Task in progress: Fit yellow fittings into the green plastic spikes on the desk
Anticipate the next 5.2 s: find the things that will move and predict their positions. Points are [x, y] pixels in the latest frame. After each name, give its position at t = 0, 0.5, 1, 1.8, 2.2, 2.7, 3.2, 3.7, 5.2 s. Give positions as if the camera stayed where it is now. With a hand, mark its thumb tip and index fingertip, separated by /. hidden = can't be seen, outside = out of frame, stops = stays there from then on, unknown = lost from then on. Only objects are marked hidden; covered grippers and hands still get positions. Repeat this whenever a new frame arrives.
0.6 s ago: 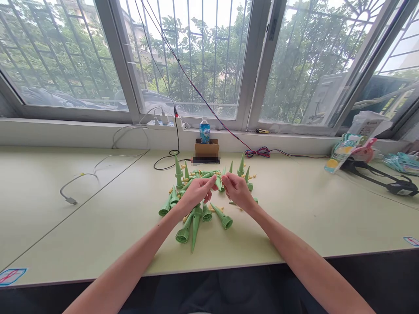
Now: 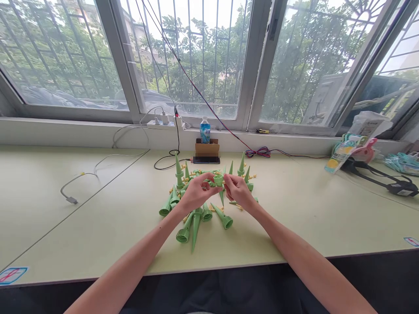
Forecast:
green plastic spike with yellow fitting: [220, 187] [217, 179] [215, 179] [219, 184] [219, 180] [220, 180] [220, 185] [220, 189] [219, 184]
left hand: [223, 189]/[218, 184] [222, 186]/[215, 183] [216, 174]/[215, 187] [220, 181]/[214, 190] [223, 188]/[220, 190] [222, 186]/[217, 183] [219, 178]/[219, 194] [221, 184]/[213, 188] [222, 178]/[218, 190]

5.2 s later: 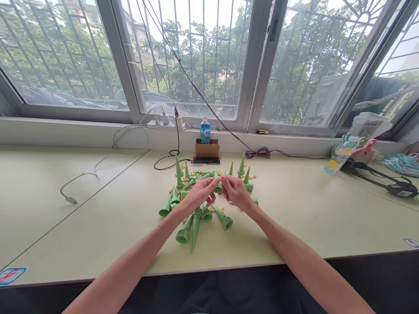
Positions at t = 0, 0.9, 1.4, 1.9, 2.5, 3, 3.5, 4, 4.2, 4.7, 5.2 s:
green plastic spike with yellow fitting: [219, 185] [218, 181] [219, 184] [219, 188] [219, 183] [219, 183] [214, 177] [219, 182] [220, 181] [219, 183] [221, 190]
left hand: [222, 179]/[217, 190] [222, 189]/[220, 186] [218, 178]/[215, 198] [222, 187]/[214, 189] [219, 189]/[220, 184] [215, 176]/[211, 182] [222, 181]/[213, 188] [225, 191]/[221, 189] [224, 188]/[220, 185] [218, 176]/[218, 186] [222, 183]/[218, 179]

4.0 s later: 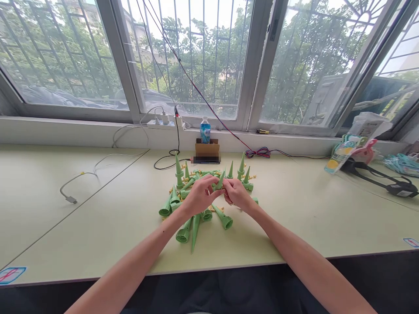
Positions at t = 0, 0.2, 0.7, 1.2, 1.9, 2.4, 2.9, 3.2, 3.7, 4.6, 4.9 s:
left hand: [225, 190]/[221, 189] [224, 187]/[220, 185] [218, 175]/[219, 185] [222, 182]/[218, 179] [224, 190]/[221, 187] [224, 183]/[219, 175] [218, 175]/[219, 193] [221, 179]/[218, 191] [225, 191]/[225, 187] [219, 187]/[224, 182] [215, 175]/[214, 179]

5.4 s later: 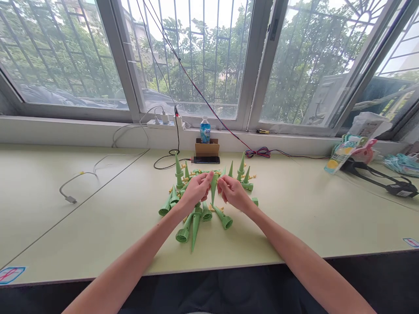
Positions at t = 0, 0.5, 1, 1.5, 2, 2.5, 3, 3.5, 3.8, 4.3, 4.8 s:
green plastic spike with yellow fitting: [214, 186] [215, 184] [219, 181] [220, 185] [217, 181] [217, 177] [218, 177] [222, 180] [225, 183] [229, 176] [219, 186]
left hand: [216, 174]/[209, 185] [217, 174]/[216, 180] [222, 182]/[221, 176] [220, 189]/[226, 180] [216, 186]/[224, 179] [216, 184]/[223, 177] [214, 185]/[222, 176] [214, 186]/[224, 181] [211, 189]/[225, 184] [218, 181]/[218, 182] [220, 177]/[216, 192]
right hand: [219, 180]/[221, 190] [219, 179]/[221, 190] [223, 175]/[227, 191] [222, 174]/[231, 190] [223, 174]/[227, 191] [224, 175]/[225, 191] [225, 174]/[224, 191] [223, 177]/[230, 193] [221, 183]/[233, 193] [226, 171]/[232, 188] [225, 175]/[224, 189]

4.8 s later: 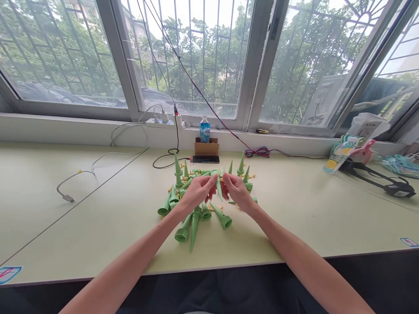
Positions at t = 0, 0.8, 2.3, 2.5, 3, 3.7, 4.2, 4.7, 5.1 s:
green plastic spike with yellow fitting: [219, 186] [220, 183] [220, 182] [218, 181] [218, 183] [221, 182] [218, 179] [219, 184] [218, 175]
left hand: [219, 177]/[216, 191] [222, 189]/[220, 186] [222, 191]/[221, 190] [220, 187]/[220, 184] [221, 175]/[218, 191] [223, 189]/[222, 183] [220, 181]/[215, 183] [221, 180]/[218, 186] [223, 187]/[220, 184]
right hand: [224, 174]/[223, 188] [221, 175]/[231, 194] [222, 177]/[230, 194] [222, 175]/[228, 191] [223, 174]/[226, 190] [223, 174]/[231, 193] stops

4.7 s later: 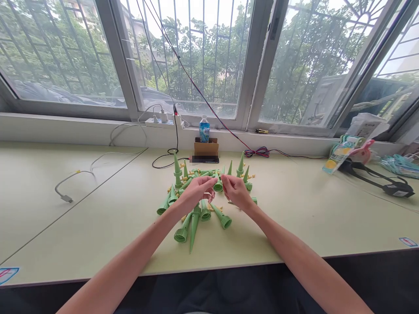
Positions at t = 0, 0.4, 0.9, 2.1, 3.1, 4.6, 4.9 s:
green plastic spike with yellow fitting: [219, 184] [218, 175] [217, 177] [218, 179] [216, 179] [222, 183] [222, 183]
left hand: [220, 180]/[217, 186] [223, 187]/[220, 184] [221, 182]/[221, 183] [217, 187]/[224, 192] [220, 185]/[216, 191] [216, 180]/[212, 177] [215, 177]/[211, 175]
right hand: [222, 176]/[226, 190] [221, 176]/[228, 192] [216, 182]/[228, 193] [213, 187]/[226, 198] [211, 187]/[224, 198] [228, 190]/[232, 195] [229, 196]/[230, 199]

